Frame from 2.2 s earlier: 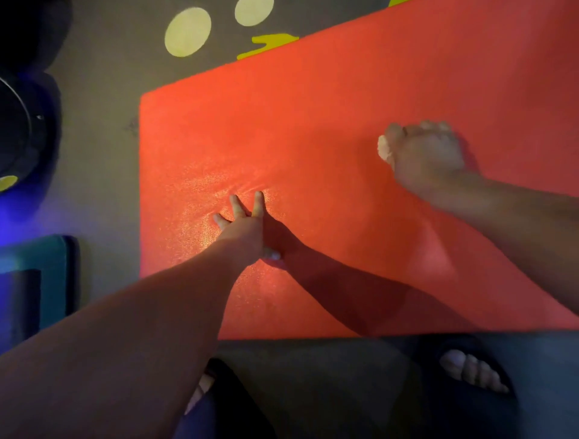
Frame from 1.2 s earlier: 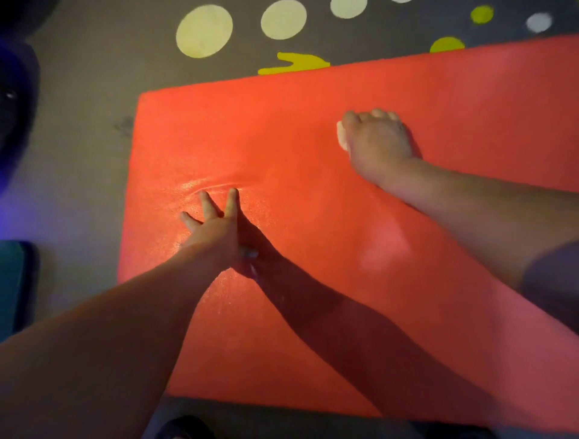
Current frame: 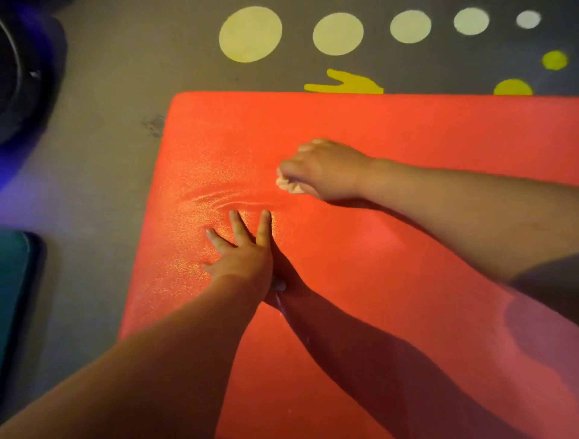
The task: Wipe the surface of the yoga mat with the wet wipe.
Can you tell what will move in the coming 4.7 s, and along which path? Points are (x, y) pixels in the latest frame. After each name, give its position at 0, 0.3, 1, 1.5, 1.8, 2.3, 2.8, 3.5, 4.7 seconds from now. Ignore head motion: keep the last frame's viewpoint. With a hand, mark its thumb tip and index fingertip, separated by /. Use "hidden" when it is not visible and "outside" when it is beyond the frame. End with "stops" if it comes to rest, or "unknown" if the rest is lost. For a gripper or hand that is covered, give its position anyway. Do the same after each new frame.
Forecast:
crumpled white wet wipe: (289, 185) (288, 129) (313, 98) (333, 104) (277, 210) (304, 228) (265, 243) (304, 395) (207, 385)
left hand: (286, 281)/(264, 210) (288, 281)/(264, 211) (285, 282)/(263, 210) (284, 280)/(263, 210) (284, 283)/(266, 213) (231, 329)/(187, 274) (230, 326)/(189, 272) (232, 324)/(189, 273) (152, 355)/(157, 343)
right hand: (297, 187)/(295, 183) (303, 131)/(297, 123) (333, 102)/(323, 93) (340, 105)/(339, 102) (289, 217)/(281, 209) (312, 228)/(315, 222) (272, 246)/(273, 245) (312, 396)/(308, 380) (215, 398)/(222, 382)

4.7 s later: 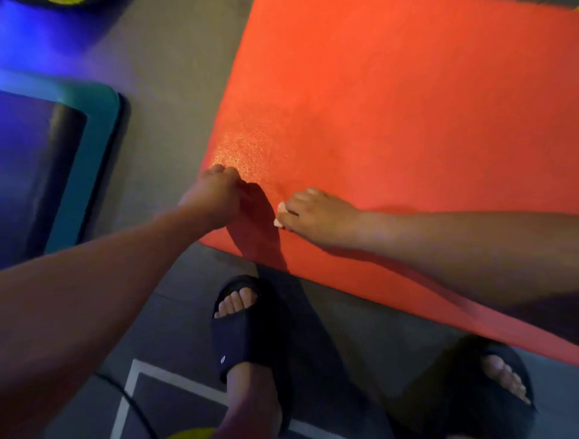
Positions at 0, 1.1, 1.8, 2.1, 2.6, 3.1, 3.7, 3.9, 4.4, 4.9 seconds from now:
crumpled white wet wipe: (280, 215) (255, 125) (345, 123) (333, 169) (362, 59) (366, 34) (364, 25) (379, 13) outside outside
left hand: (232, 192)/(233, 188) (195, 193)/(200, 191) (273, 169)/(277, 165) (287, 141)/(289, 138) (297, 101)/(293, 76) (296, 80)/(291, 61) stops
right hand: (288, 223)/(290, 219) (259, 122)/(258, 119) (348, 130)/(351, 117) (347, 175)/(333, 163) (370, 61)/(361, 52) (378, 37)/(372, 34) (366, 23)/(369, 21) outside outside outside

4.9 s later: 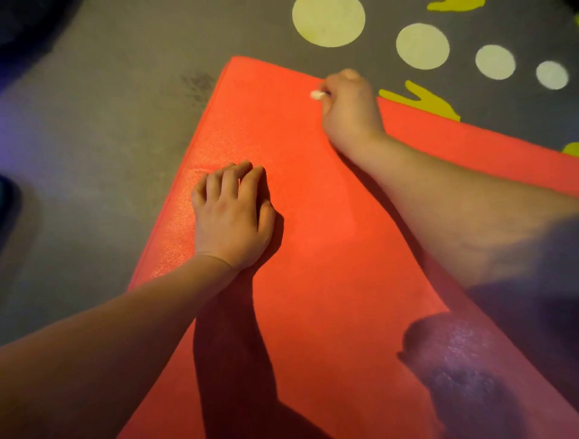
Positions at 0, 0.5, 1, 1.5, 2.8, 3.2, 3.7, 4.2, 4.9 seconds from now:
crumpled white wet wipe: (318, 94) (290, 132) (257, 235) (259, 250) (267, 199) (218, 256) (196, 248) (154, 252) (209, 130)
left hand: (264, 202)/(255, 171) (253, 212)/(250, 191) (222, 220)/(229, 194) (213, 224)/(224, 196) (176, 211)/(171, 195) (169, 206)/(173, 194) (157, 209)/(168, 201) (130, 218)/(136, 212) (124, 209)/(139, 198)
right hand: (330, 101)/(322, 101) (300, 137)/(297, 132) (271, 240)/(266, 242) (274, 256)/(259, 253) (279, 205)/(268, 198) (231, 257)/(222, 250) (205, 249)/(200, 246) (161, 255)/(163, 252) (225, 133)/(215, 132)

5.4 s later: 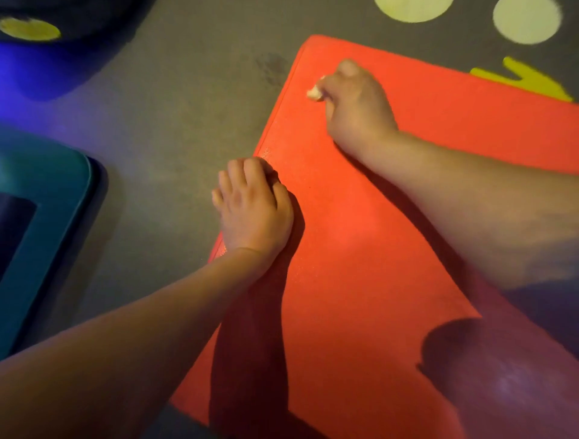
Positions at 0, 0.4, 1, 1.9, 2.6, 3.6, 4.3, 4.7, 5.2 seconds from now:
crumpled white wet wipe: (316, 91) (315, 59) (283, 66) (381, 54) (330, 94) (434, 83) (458, 114) (395, 123) (298, 165)
left hand: (270, 185)/(268, 179) (281, 179)/(280, 160) (282, 178)/(277, 156) (282, 181)/(277, 155) (281, 179)/(277, 154) (284, 183)/(281, 154) (277, 202)/(283, 184) (261, 204)/(264, 187) (220, 196)/(222, 185)
right hand: (336, 100)/(319, 100) (332, 66)/(313, 71) (301, 75)/(288, 78) (399, 63)/(391, 57) (348, 104)/(329, 103) (458, 86)/(448, 84) (478, 128)/(464, 119) (413, 131)/(391, 128) (313, 167)/(299, 170)

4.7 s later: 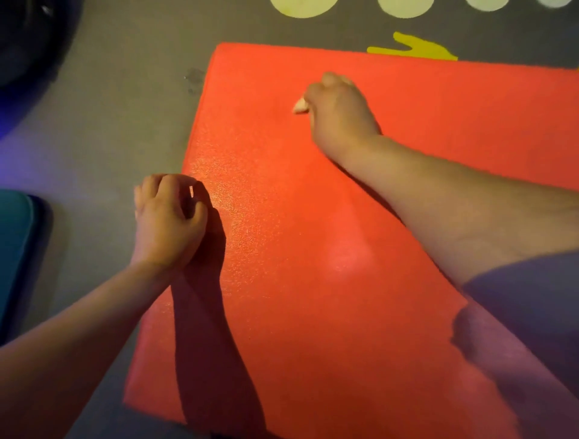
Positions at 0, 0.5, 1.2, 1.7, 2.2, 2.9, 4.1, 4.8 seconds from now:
crumpled white wet wipe: (301, 106) (221, 160) (212, 267) (321, 287) (174, 235) (299, 182) (341, 417) hidden
left hand: (195, 203)/(196, 187) (156, 204)/(158, 194) (135, 217)/(148, 206) (221, 224)/(231, 213) (100, 265)/(121, 261) (195, 226)/(209, 224) (255, 360)/(255, 353) unknown
right hand: (317, 110)/(300, 112) (234, 159)/(224, 165) (224, 269)/(217, 272) (337, 292)/(319, 293) (188, 241)/(174, 247) (311, 189)/(300, 188) (367, 431)/(340, 431) unknown

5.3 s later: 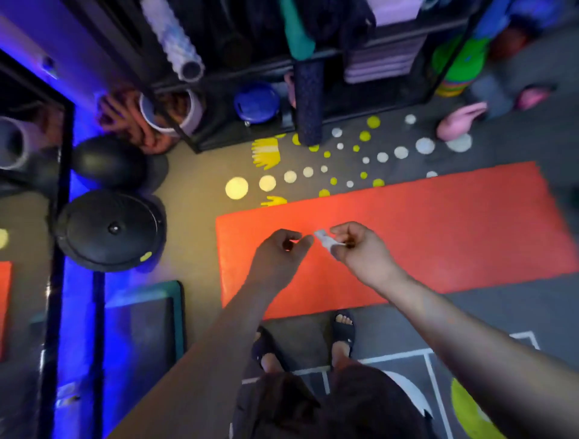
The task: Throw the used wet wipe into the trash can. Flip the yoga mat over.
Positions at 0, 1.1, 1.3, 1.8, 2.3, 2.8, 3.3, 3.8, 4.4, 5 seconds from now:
crumpled white wet wipe: (327, 241) (446, 221) (530, 241) outside outside outside outside outside hidden hidden
red-orange yoga mat: (394, 240) (394, 240) (394, 240) (394, 240) (394, 240) (394, 240) (394, 240) (394, 240) (394, 240) (429, 245)
left hand: (308, 236)/(301, 241) (525, 228)/(543, 233) outside outside outside outside outside (561, 249)/(560, 249) (478, 281)/(480, 282) (469, 271)/(470, 275)
right hand: (331, 247)/(330, 236) outside outside outside outside outside outside outside (513, 276)/(521, 274) (516, 270)/(517, 273)

